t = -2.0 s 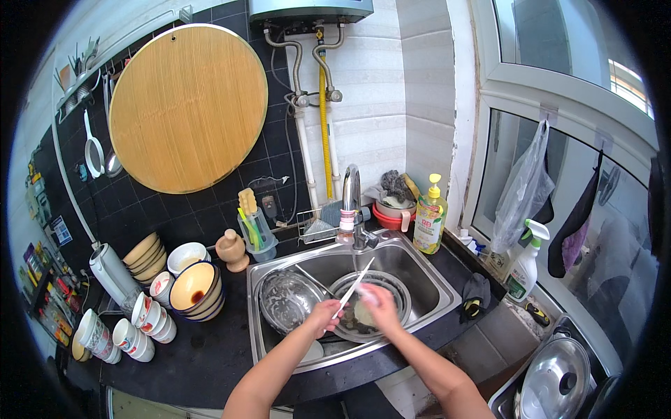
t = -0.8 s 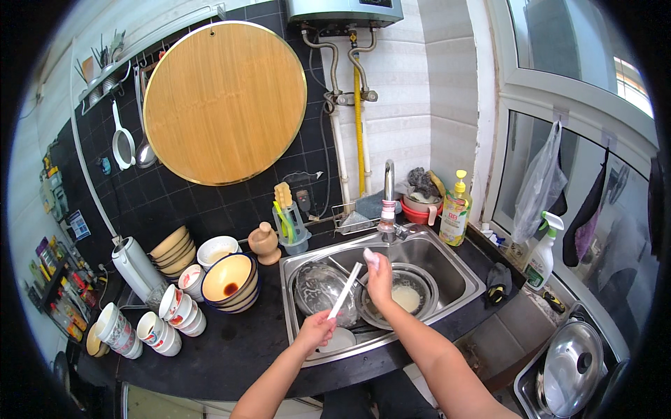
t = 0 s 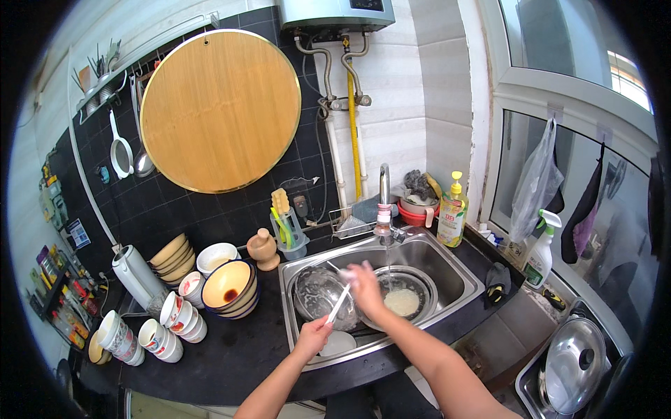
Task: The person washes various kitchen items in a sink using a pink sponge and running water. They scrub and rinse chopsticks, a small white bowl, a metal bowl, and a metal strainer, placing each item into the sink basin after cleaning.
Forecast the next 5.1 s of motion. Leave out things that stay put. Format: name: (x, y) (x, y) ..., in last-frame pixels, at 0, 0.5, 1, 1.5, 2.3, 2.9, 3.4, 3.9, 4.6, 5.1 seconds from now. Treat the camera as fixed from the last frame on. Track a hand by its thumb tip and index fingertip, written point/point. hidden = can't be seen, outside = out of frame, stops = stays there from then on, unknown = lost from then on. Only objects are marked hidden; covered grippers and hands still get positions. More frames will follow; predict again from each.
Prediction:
pink sponge cloth: (349, 277) (316, 307) (323, 298) (327, 296) (435, 273) (430, 275) (427, 277) (415, 278) (356, 293) (357, 306)
white chopsticks: (340, 302) (340, 286) (335, 290) (338, 279) (325, 317) (316, 341) stops
small white patterned bowl: (402, 302) (402, 302) (402, 302) (402, 302) (402, 302) (402, 302) (398, 304) (364, 291) (354, 294) (357, 302)
left hand: (331, 323)/(335, 319) (326, 318)/(325, 306) (325, 321)/(325, 312) (328, 308)/(327, 296) (333, 320)/(329, 318) (382, 314)/(376, 314) (384, 302)/(382, 301) (352, 296)/(348, 296) (338, 294)/(347, 296) (343, 297)/(343, 296)
right hand: (355, 280)/(351, 269) (324, 312)/(318, 300) (331, 301)/(324, 289) (331, 297)/(328, 298) (439, 272)/(437, 271) (436, 274)/(431, 273) (432, 275)/(428, 275) (421, 282)/(419, 276) (351, 313)/(349, 304) (355, 317)/(359, 313)

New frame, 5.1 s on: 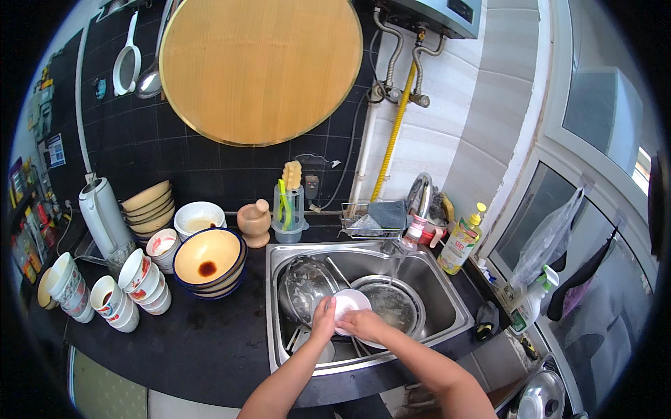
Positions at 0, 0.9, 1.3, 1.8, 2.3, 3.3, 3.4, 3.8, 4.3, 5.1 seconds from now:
pink sponge cloth: (344, 312) (340, 313) (362, 297) (360, 301) (332, 306) (341, 319) (341, 322) (381, 286) (371, 286) (376, 282)
small white patterned bowl: (349, 310) (336, 298) (350, 302) (347, 296) (350, 319) (349, 309) (350, 309) (359, 303) (350, 299) (356, 302)
left hand: (331, 299)/(328, 297) (325, 307)/(319, 286) (344, 309)/(331, 283) (340, 312)/(326, 288) (337, 316)/(330, 292) (328, 296)/(339, 301) (325, 295)/(341, 302) (335, 295)/(349, 298) (348, 311)/(347, 297) (353, 318)/(355, 304)
right hand: (341, 324)/(343, 320) (333, 312)/(329, 314) (360, 301)/(365, 297) (356, 303)/(359, 299) (342, 305)/(338, 299) (343, 336)/(342, 319) (341, 338)/(341, 321) (370, 282)/(363, 284) (370, 285)/(365, 282) (367, 277)/(356, 282)

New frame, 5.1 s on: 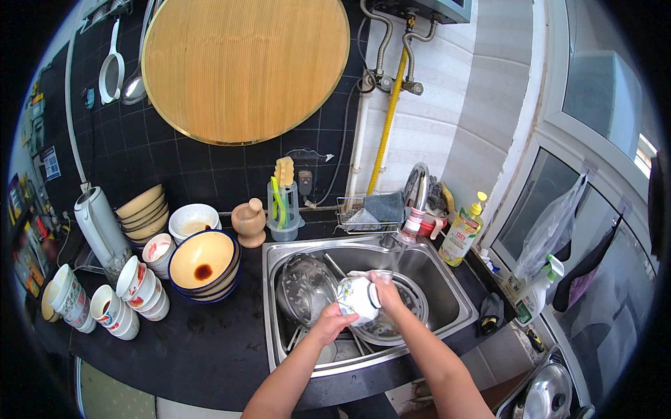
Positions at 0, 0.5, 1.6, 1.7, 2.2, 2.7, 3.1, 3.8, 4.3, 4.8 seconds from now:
pink sponge cloth: (380, 278) (355, 299) (421, 293) (418, 293) (417, 295) (416, 298) (417, 300) (378, 301) (356, 285) (355, 287)
small white patterned bowl: (359, 300) (334, 293) (326, 294) (314, 295) (325, 299) stops
long-handled metal ladle: (335, 266) (335, 266) (335, 266) (335, 266) (335, 266) (346, 288) (348, 298) (345, 317) (322, 317) (313, 305)
left hand: (357, 316)/(358, 301) (343, 304)/(339, 290) (328, 316)/(327, 314) (315, 318)/(314, 316) (320, 320)/(317, 318) (337, 285)/(341, 275) (344, 298)/(342, 296) (326, 325)/(323, 325) (305, 333)/(300, 327) (294, 333)/(290, 328)
right hand: (370, 272)/(359, 278) (353, 295)/(353, 282) (431, 289)/(428, 285) (432, 289)/(427, 285) (431, 290)/(426, 286) (431, 292)/(424, 290) (431, 293)/(424, 290) (368, 318)/(368, 299) (346, 303)/(342, 292) (338, 299)/(352, 278)

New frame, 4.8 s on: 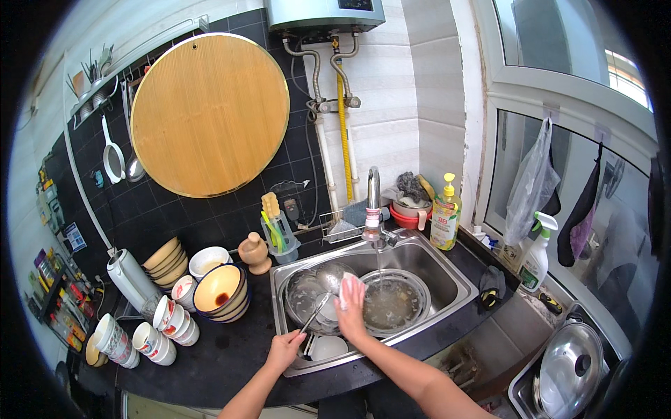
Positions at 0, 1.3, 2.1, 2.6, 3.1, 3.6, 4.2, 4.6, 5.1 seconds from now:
pink sponge cloth: (349, 288) (351, 271) (350, 271) (324, 282) (368, 284) (323, 302) (325, 307) (335, 308) (356, 284)
long-handled metal ladle: (317, 310) (321, 319) (317, 319) (310, 317) (326, 312) (337, 286) (317, 318) (321, 320) (324, 320)
left hand: (304, 336)/(302, 333) (302, 344)/(298, 338) (295, 341)/(292, 334) (300, 333)/(296, 326) (312, 334)/(307, 327) (322, 325)/(321, 325) (305, 329)/(306, 327) (299, 336)/(300, 334) (301, 335)/(302, 334)
right hand: (336, 300)/(345, 281) (347, 267)/(348, 267) (343, 269)/(341, 263) (325, 303)/(316, 295) (368, 272)/(366, 270) (319, 315)/(316, 300) (326, 327)/(312, 315) (340, 318)/(332, 307) (352, 299)/(345, 284)

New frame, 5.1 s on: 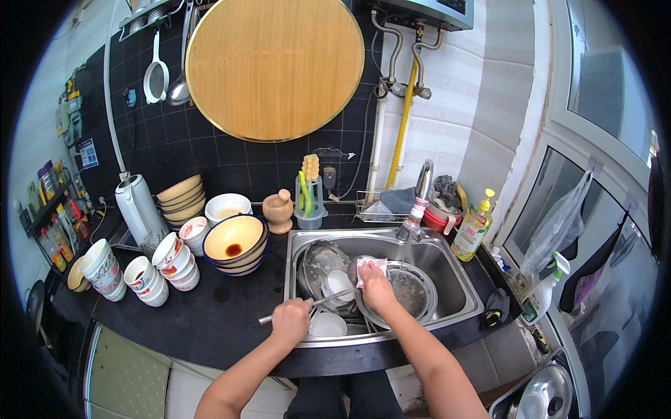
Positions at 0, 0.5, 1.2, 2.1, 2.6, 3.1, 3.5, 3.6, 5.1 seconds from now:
pink sponge cloth: (371, 269) (374, 264) (398, 285) (436, 293) stops
long-handled metal ladle: (331, 297) (328, 294) (311, 264) (318, 272) (335, 284) (326, 325) stops
stainless steel bowl: (401, 294) (401, 294) (401, 294) (401, 294) (401, 294) (392, 296) (390, 298) (390, 299) (389, 273)
left hand: (308, 307)/(308, 307) (302, 306)/(303, 303) (291, 279)/(291, 274) (301, 287)/(297, 280) (339, 298)/(335, 291) (365, 308)/(362, 308) (362, 293)/(360, 288) (363, 294)/(360, 290) (374, 268)/(374, 267)
right hand: (364, 283)/(361, 266) (364, 280)/(364, 258) (403, 294)/(398, 276) (440, 288)/(441, 283) stops

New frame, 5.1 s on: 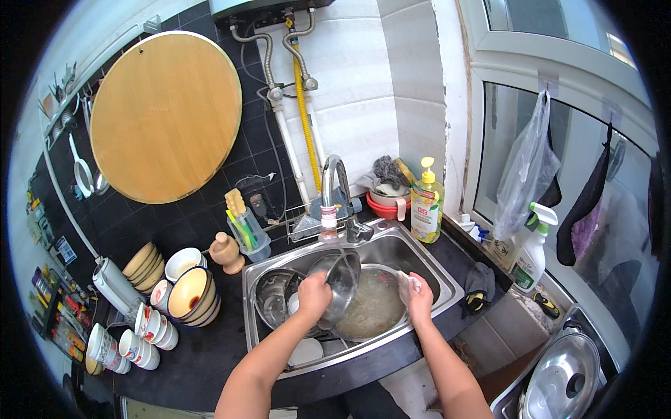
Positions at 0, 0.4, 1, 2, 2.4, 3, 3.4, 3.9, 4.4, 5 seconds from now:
pink sponge cloth: (407, 285) (407, 285) (343, 314) (314, 318) (280, 283) (312, 300) (335, 279) (326, 302) (262, 281) (298, 271)
stainless steel bowl: (334, 287) (320, 297) (313, 308) (298, 300) (315, 298) (271, 271) (283, 301) (279, 287) (302, 303) (301, 299)
left hand: (323, 284)/(323, 283) (317, 293)/(320, 290) (287, 320)/(283, 316) (279, 318)/(274, 311) (288, 319)/(285, 310) (264, 300)/(259, 310) (257, 299)/(253, 299) (261, 308)/(261, 301) (272, 307)/(270, 300) (273, 311)/(268, 306)
right hand: (410, 282)/(411, 275) (406, 282)/(405, 276) (343, 326)/(344, 320) (326, 325)/(320, 317) (288, 290)/(281, 282) (306, 296)/(311, 303) (322, 283)/(335, 280) (318, 298)/(324, 296) (276, 280)/(260, 261) (304, 283)/(295, 266)

